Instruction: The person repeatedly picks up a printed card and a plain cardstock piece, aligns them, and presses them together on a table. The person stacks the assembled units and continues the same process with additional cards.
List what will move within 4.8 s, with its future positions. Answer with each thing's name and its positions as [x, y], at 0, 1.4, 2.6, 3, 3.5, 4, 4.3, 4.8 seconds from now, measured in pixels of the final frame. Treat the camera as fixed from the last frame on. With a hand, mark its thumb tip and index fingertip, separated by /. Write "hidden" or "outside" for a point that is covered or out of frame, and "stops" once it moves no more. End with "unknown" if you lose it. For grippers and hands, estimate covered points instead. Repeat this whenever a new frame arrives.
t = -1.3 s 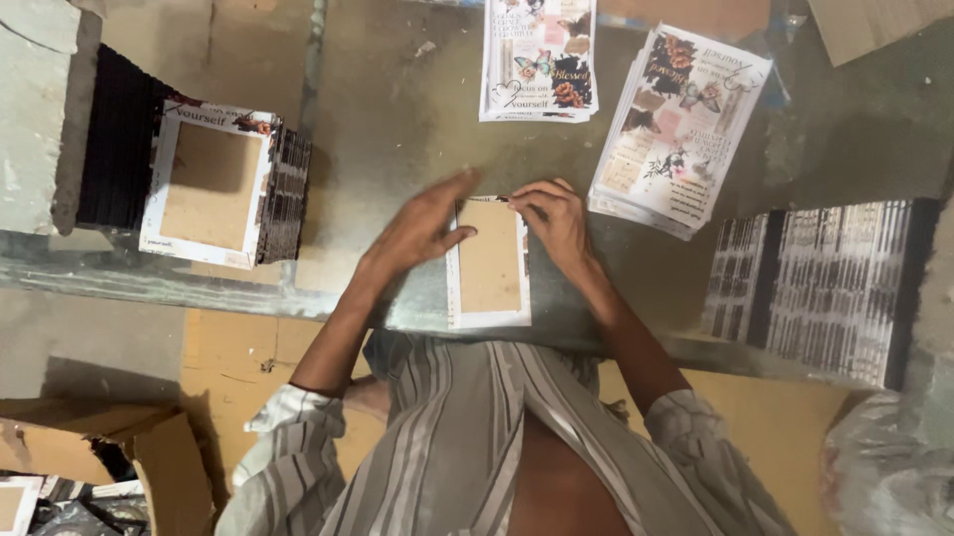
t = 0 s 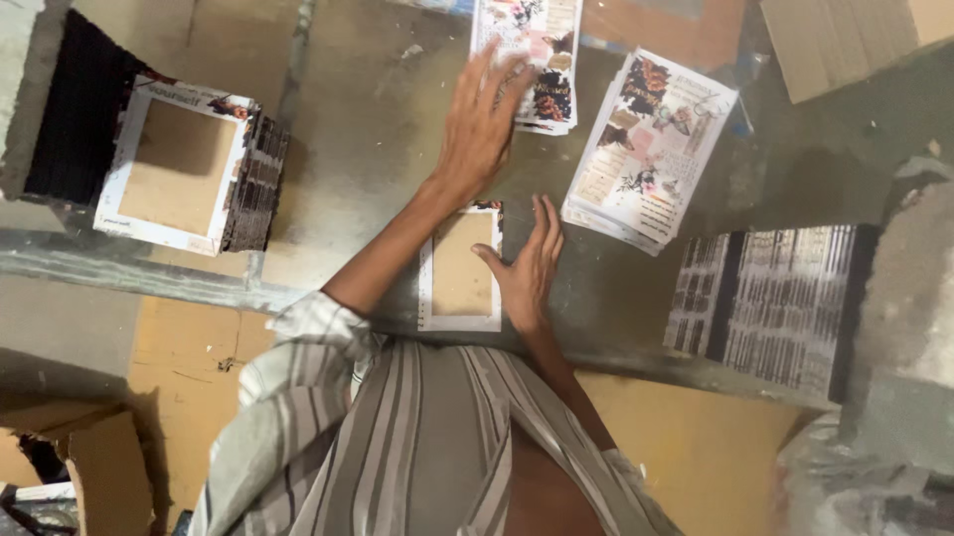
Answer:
cardboard panel with butterfly-print paper: [461, 268] [485, 231] [520, 241] [516, 274] [486, 283] [481, 292] stops
left hand: [507, 125]/[532, 88] [488, 176]/[466, 160] [484, 318]/[466, 266] [486, 352]/[477, 283] [433, 239]/[465, 241] [443, 247]/[456, 244] [426, 223]/[463, 242] [421, 225]/[472, 229]
right hand: [471, 245]/[540, 197] [460, 278]/[515, 216] [524, 247]/[540, 207] [561, 253]/[578, 216] [558, 232]/[533, 229] [541, 231]/[532, 231] [538, 238]/[533, 232] [530, 239]/[535, 231]

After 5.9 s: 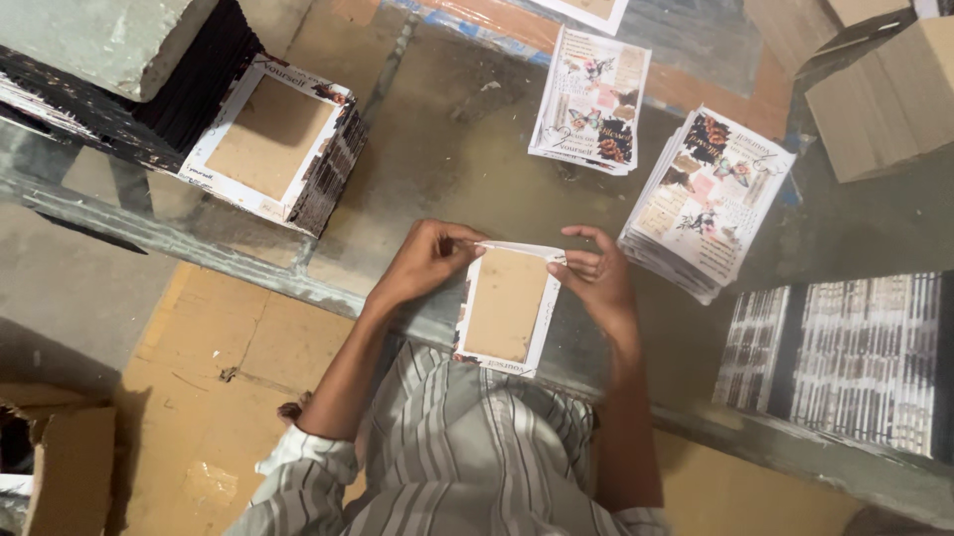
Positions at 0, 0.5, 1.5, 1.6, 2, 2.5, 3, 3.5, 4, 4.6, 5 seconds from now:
cardboard panel with butterfly-print paper: [507, 307] [493, 314] [489, 308] [488, 306] [490, 317] [492, 310] [505, 320] [302, 129] [269, 141] stops
cardboard panel with butterfly-print paper: [592, 98] [592, 98] [592, 98] [592, 98] [592, 98] [592, 98] [592, 98] [592, 98] [592, 98] [607, 86] [604, 79]
left hand: [475, 250]/[483, 244] [482, 281]/[498, 238] [490, 148]/[498, 146] [521, 168]/[521, 143] [552, 203]/[577, 174] [552, 243]/[546, 219] [531, 274]/[497, 263] [317, 189]/[328, 149] [457, 292]/[458, 267] [454, 291]/[456, 278] [454, 291]/[455, 285]
right hand: [551, 267]/[565, 234] [530, 267]/[547, 264] [501, 305]/[509, 269] [498, 300]/[514, 263] [499, 309]/[575, 266] [468, 360]/[562, 285] [479, 369]/[563, 291] [520, 318]/[561, 281] [622, 252]/[647, 229] [552, 146]/[555, 134] [549, 144]/[557, 143]

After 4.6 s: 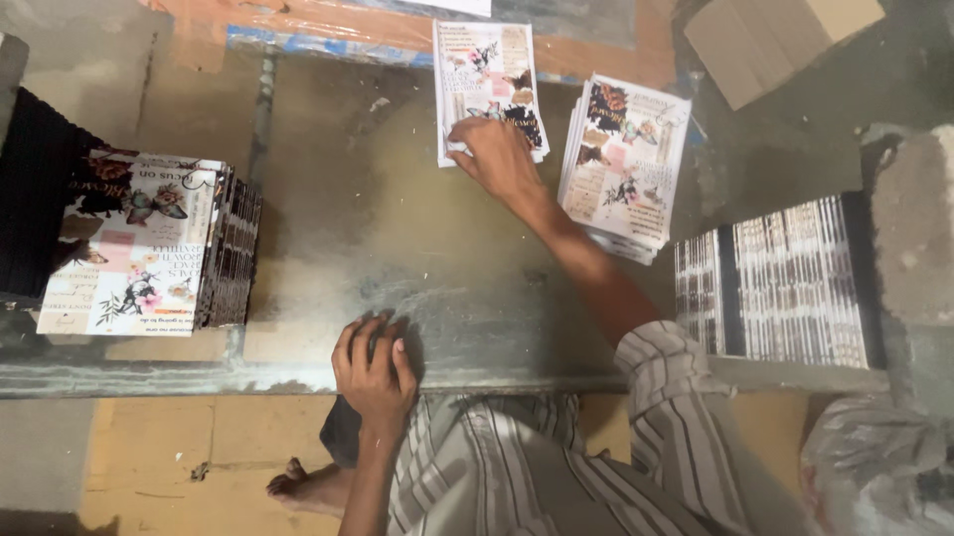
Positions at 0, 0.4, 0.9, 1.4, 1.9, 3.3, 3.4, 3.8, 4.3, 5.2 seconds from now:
cardboard panel with butterfly-print paper: [487, 89] [483, 82] [481, 52] [488, 261] [442, 345] [411, 303] [403, 305] [431, 290] [447, 362] [464, 301]
left hand: [398, 338]/[396, 323] [398, 338]/[398, 330] [395, 342]/[392, 335] [412, 264]/[376, 136] [414, 336]/[439, 313] [396, 314]/[346, 271] [401, 292]/[353, 255] [390, 305]/[378, 314] [422, 353]/[468, 312] [436, 293]/[440, 272]
right hand: [453, 154]/[453, 142] [450, 152]/[458, 148] [494, 104]/[497, 103] [521, 173]/[524, 185] [483, 307]/[478, 274] [421, 323]/[437, 273] [414, 331]/[430, 254] [450, 325]/[475, 271] [497, 327]/[489, 307] [474, 303]/[468, 258]

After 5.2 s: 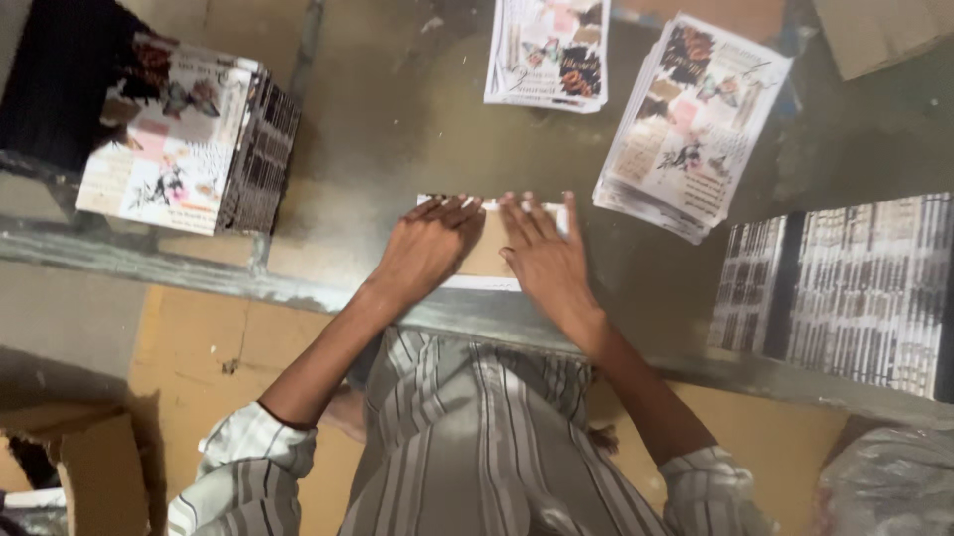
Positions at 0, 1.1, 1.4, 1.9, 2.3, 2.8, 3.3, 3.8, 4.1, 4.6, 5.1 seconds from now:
cardboard panel with butterfly-print paper: [492, 243] [522, 252] [505, 264] [504, 264] [504, 262] [502, 275] [493, 280] [492, 273] [494, 266] [497, 277] [502, 281]
left hand: [466, 234]/[474, 214] [485, 262]/[493, 244] [468, 189]/[494, 203] [467, 177]/[487, 197] [482, 183]/[492, 189] [477, 202]/[482, 192] [484, 233]/[502, 195] [477, 201]/[497, 201] [525, 134]/[536, 104] [574, 117]/[576, 81] [526, 184]/[515, 177]
right hand: [504, 252]/[505, 204] [542, 241]/[572, 206] [558, 202]/[535, 206] [559, 190]/[544, 193] [546, 195]/[541, 194] [537, 220]/[541, 208] [503, 251]/[515, 192] [504, 251]/[503, 214] [506, 249]/[521, 211] [507, 258]/[579, 220] [502, 317]/[552, 247]

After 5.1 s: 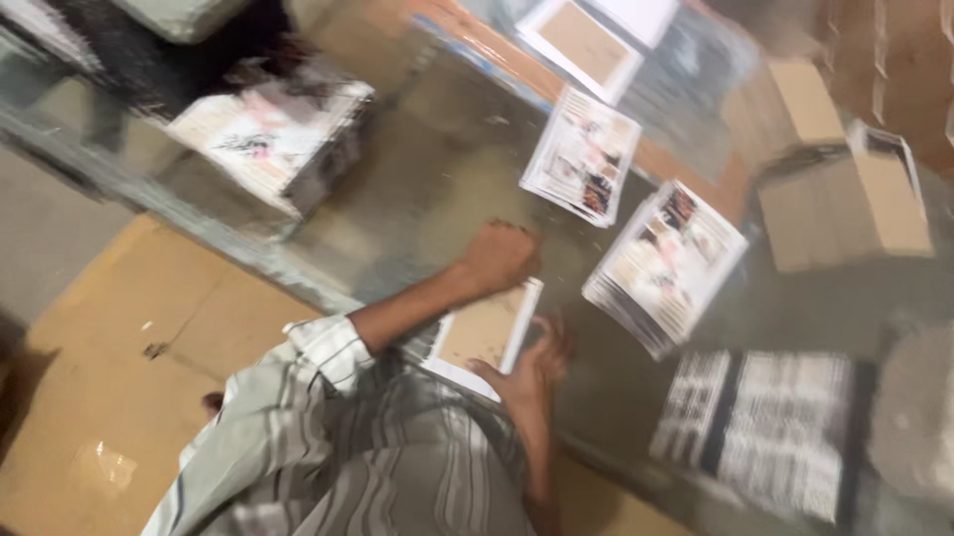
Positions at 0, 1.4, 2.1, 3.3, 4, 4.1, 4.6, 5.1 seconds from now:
cardboard panel with butterfly-print paper: [483, 333] [519, 326] [509, 332] [488, 353] [492, 347] [491, 343] [479, 357] [482, 371]
left hand: [532, 259]/[524, 251] [508, 263]/[520, 281] [496, 268]/[506, 266] [470, 316]/[505, 301] [526, 195]/[535, 172] [561, 252]/[572, 226] [557, 257]/[563, 238] [557, 308]/[566, 280]
right hand: [470, 366]/[537, 318] [591, 312]/[583, 312] [566, 311]/[565, 295] [505, 336]/[517, 295] [507, 335]/[520, 305] [510, 329]/[530, 300] [495, 339]/[564, 314] [494, 357]/[563, 329]

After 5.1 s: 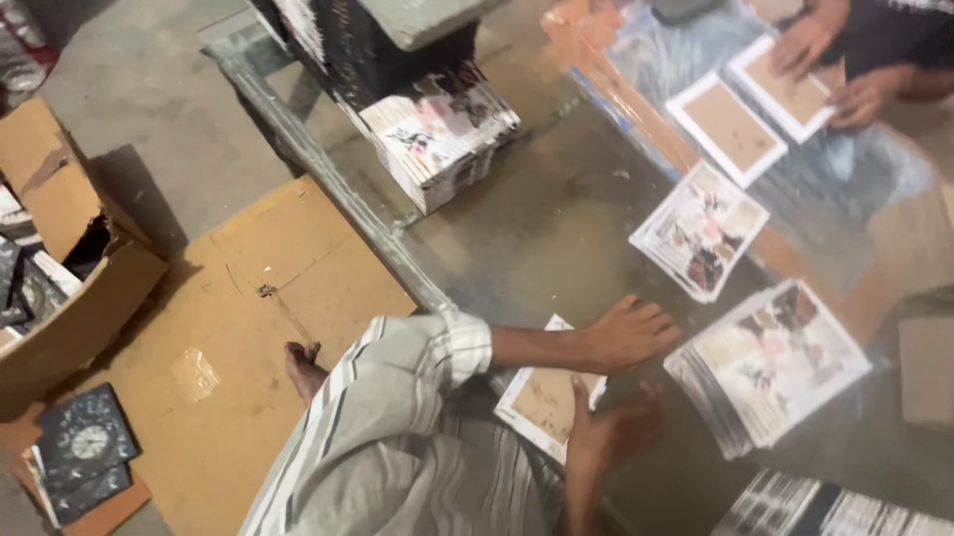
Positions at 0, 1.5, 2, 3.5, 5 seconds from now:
cardboard panel with butterfly-print paper: [550, 390] [462, 95] stops
cardboard panel with butterfly-print paper: [701, 229] [701, 229] [701, 229] [739, 214] [633, 310]
left hand: [646, 357]/[666, 334] [585, 208]/[580, 180] outside [675, 215]/[683, 222] [703, 226]/[714, 215]
right hand: [568, 381]/[649, 381] [485, 377]/[507, 358] [462, 423]/[461, 410] [597, 410]/[633, 408] [627, 365]/[639, 356]

